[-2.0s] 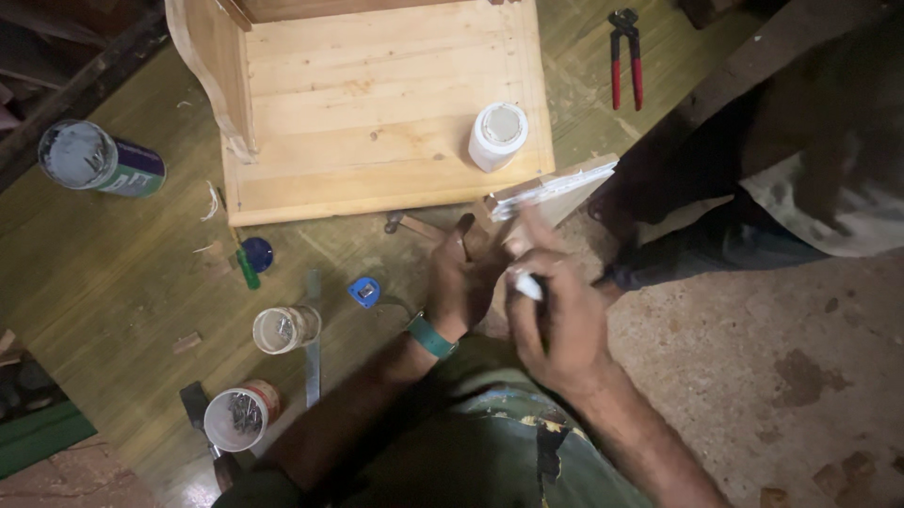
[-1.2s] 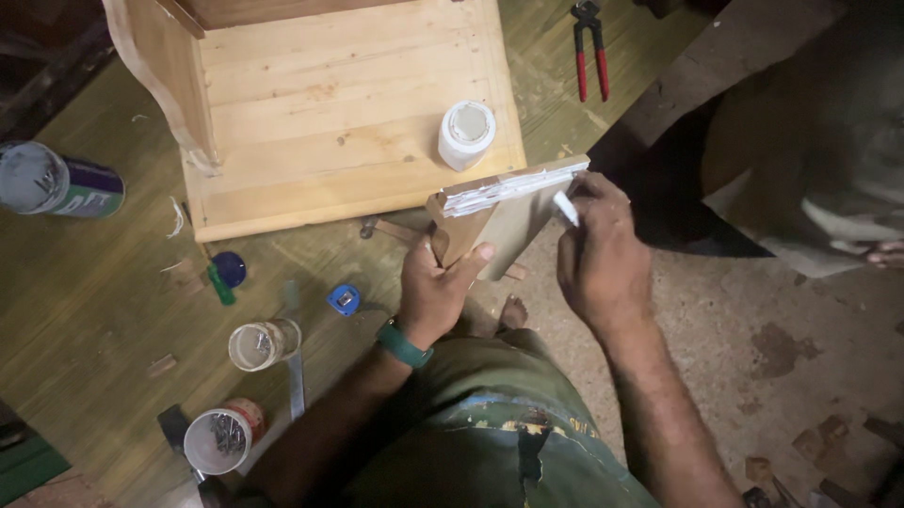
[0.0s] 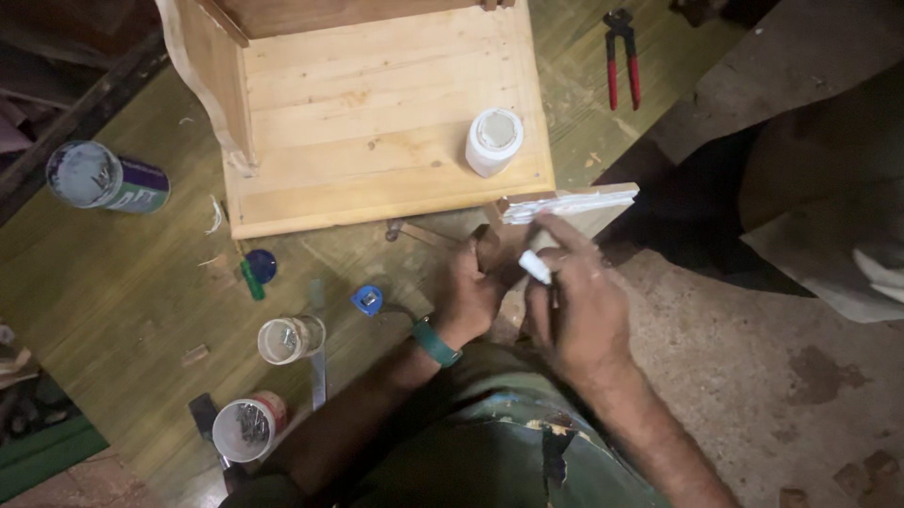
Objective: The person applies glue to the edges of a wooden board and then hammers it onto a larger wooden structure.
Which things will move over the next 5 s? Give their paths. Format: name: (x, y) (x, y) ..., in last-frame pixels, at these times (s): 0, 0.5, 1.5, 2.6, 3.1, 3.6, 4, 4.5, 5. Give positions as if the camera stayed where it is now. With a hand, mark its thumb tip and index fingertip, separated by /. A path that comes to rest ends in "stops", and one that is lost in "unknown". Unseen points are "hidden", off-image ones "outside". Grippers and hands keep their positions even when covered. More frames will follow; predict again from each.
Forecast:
small wooden board with a curved edge: (565, 216) (562, 216) (555, 241) (512, 262) (524, 265) (521, 277) (531, 273) (526, 281) (531, 307)
thin wooden glue applicator stick: (541, 272) (537, 272) (693, 224) (768, 205) (687, 274) (563, 353) (623, 215) (624, 205) (608, 267)
left hand: (524, 259)/(513, 245) (515, 255)/(514, 232) (528, 269)/(519, 244) (502, 209)/(562, 212) (520, 260)/(566, 251) (520, 262)/(550, 258) (525, 256)/(556, 252) (538, 282)/(556, 254) (485, 346)/(504, 317)
right hand: (534, 277)/(543, 260) (535, 272)/(545, 252) (590, 214)/(688, 213) (769, 217)/(734, 216) (712, 309)/(649, 277) (570, 383)/(569, 329) (598, 262)/(600, 221) (576, 238)/(609, 201) (576, 275)/(581, 262)

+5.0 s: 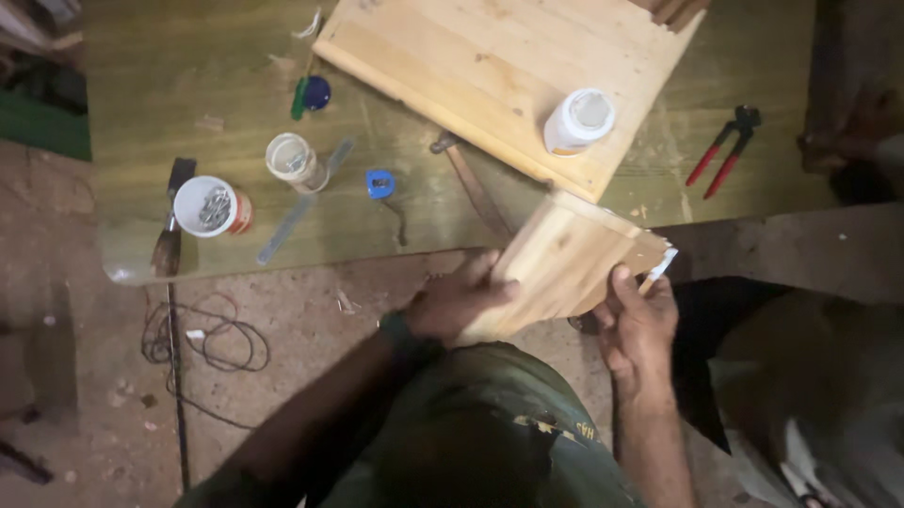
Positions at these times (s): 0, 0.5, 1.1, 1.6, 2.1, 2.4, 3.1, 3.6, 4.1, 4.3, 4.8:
small wooden board with a curved edge: (568, 265) (579, 259) (568, 282) (452, 216) (379, 181) (397, 166) (426, 156) (444, 137) (471, 159) (495, 181) (505, 201)
thin wooden glue applicator stick: (654, 275) (764, 290) (701, 256) (584, 240) (596, 121) (569, 124) (597, 144) (617, 158) (630, 163) (629, 162) (564, 156)
left hand: (516, 268)/(535, 260) (534, 228)/(530, 230) (538, 239)/(539, 225) (387, 269)/(387, 231) (351, 240)/(340, 211) (348, 194)/(367, 202) (370, 174)/(378, 178) (383, 138)/(395, 146) (415, 142)/(410, 166) (438, 151)/(435, 168) (468, 172)/(465, 171)
right hand: (624, 264)/(631, 258) (734, 295)/(735, 275) (659, 285)/(685, 258) (601, 261)/(599, 246) (630, 123)/(629, 114) (588, 121)/(581, 118) (578, 130)/(583, 125) (638, 180)/(642, 172) (631, 187)/(627, 183) (633, 186)/(631, 179) (593, 183)/(596, 170)

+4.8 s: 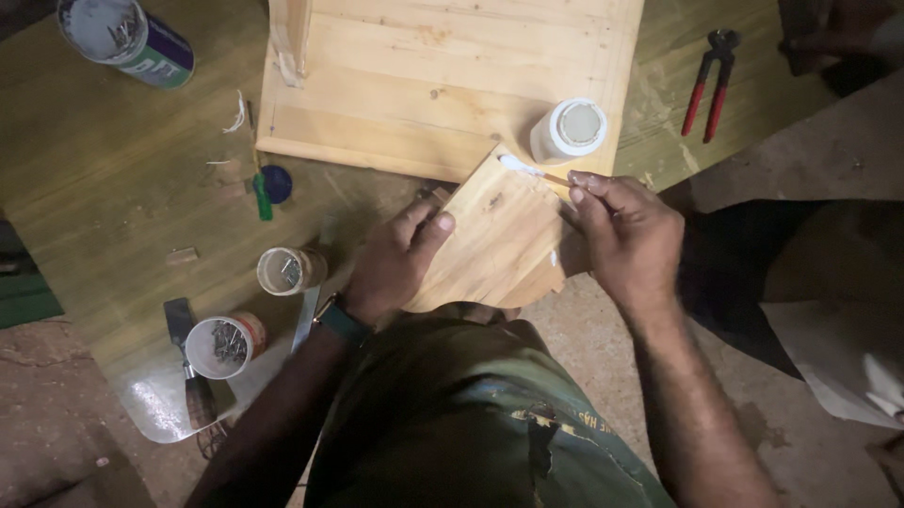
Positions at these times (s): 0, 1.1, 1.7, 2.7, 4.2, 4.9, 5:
small wooden board with a curved edge: (494, 233) (474, 215) (463, 214) (451, 203) (477, 225) (464, 227) (464, 232)
thin wooden glue applicator stick: (542, 174) (648, 157) (580, 129) (608, 140) (596, 213) (607, 131) (597, 118)
left hand: (447, 219)/(444, 212) (415, 209)/(413, 217) (402, 214)/(399, 219) (390, 207)/(393, 210) (405, 207)/(406, 217) (394, 232)/(400, 239) (393, 242)/(404, 246)
right hand: (580, 195)/(580, 180) (687, 191)/(677, 179) (615, 130)/(614, 128) (641, 152)/(641, 144) (628, 241)/(623, 226) (623, 164)/(624, 158) (610, 141)/(609, 139)

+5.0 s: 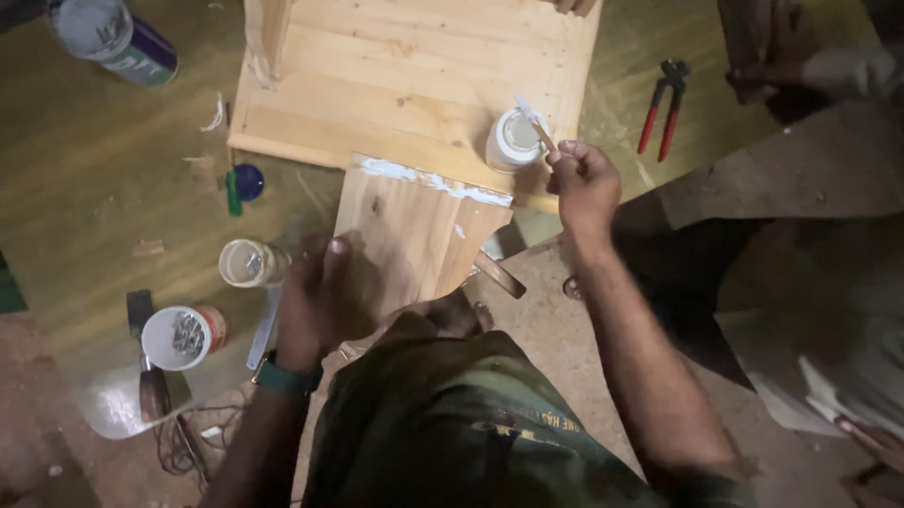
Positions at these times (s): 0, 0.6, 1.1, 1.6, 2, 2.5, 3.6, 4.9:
small wooden board with a curved edge: (412, 237) (426, 248) (468, 315) (464, 308) (472, 317) (460, 324) (440, 307) (447, 289)
thin wooden glue applicator stick: (541, 131) (521, 127) stops
left hand: (339, 244)/(353, 250) (345, 262)/(358, 257) (435, 265)/(421, 270) (429, 266)/(416, 274) (438, 278)/(430, 274) (432, 285)/(419, 283) (395, 284)/(390, 285) (387, 268)/(399, 270)
right hand: (557, 154)/(557, 152) (569, 145)/(575, 131) (561, 280)/(528, 250) (607, 364)/(552, 348) (593, 319)/(570, 287) (559, 279)/(516, 242) (595, 374)/(552, 351) (583, 323)/(570, 294)

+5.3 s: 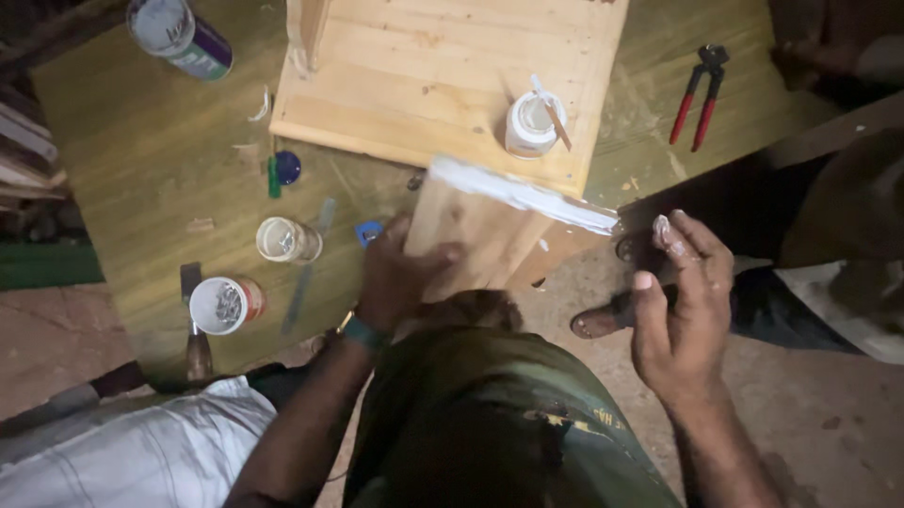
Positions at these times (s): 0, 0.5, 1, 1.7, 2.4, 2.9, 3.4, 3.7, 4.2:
small wooden board with a curved edge: (494, 233) (516, 237) (499, 237) (538, 224) (527, 218) (536, 213) (532, 203) (483, 219) (498, 235)
left hand: (456, 249)/(440, 231) (472, 268)/(456, 253) (490, 269)/(471, 252) (504, 254)/(476, 241) (501, 250)/(479, 233) (506, 246)/(485, 231) (495, 234)/(478, 223) (443, 214)/(445, 223) (451, 224)/(460, 218)
right hand: (643, 276)/(658, 227) (578, 267)/(600, 211) (537, 279)/(529, 224) (590, 241)/(601, 199) (569, 266)/(568, 229) (608, 235)/(618, 200) (559, 285)/(558, 240) (637, 264)/(652, 218) (608, 254)/(621, 202)

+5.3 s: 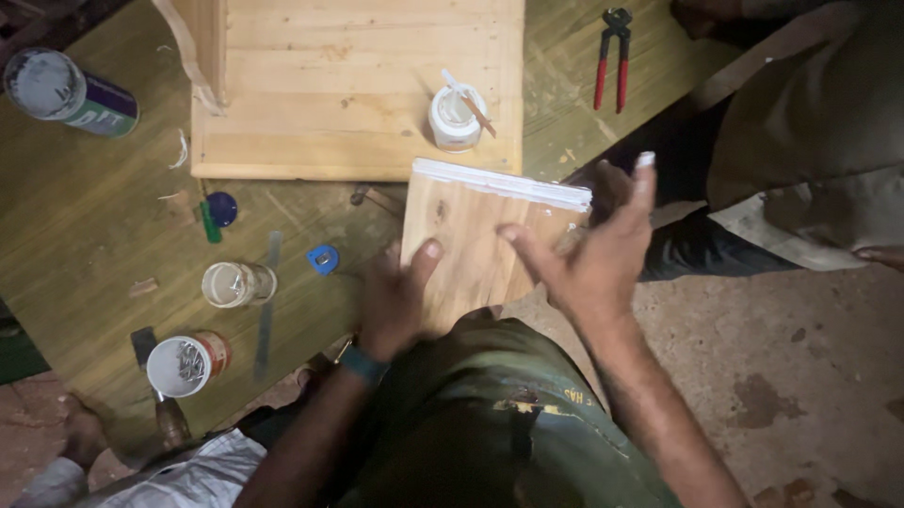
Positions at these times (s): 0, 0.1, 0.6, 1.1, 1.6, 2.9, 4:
small wooden board with a curved edge: (477, 237) (474, 241) (484, 240) (497, 245) (446, 238) (319, 286) (264, 361)
thin wooden glue applicator stick: (469, 104) (469, 104) (469, 104) (469, 104) (469, 104) (469, 104) (405, 142)
left hand: (434, 247)/(435, 251) (434, 248)/(436, 251) (443, 249)/(438, 250) (461, 254)/(451, 254) (400, 251)/(406, 253) (359, 337)/(382, 322) (304, 372)/(324, 345)
right hand: (506, 232)/(647, 157) (524, 221)/(669, 158) (592, 206)/(700, 165) (583, 188)/(698, 157) (663, 202)/(732, 175) (345, 193)/(347, 194) (402, 138)/(398, 140)

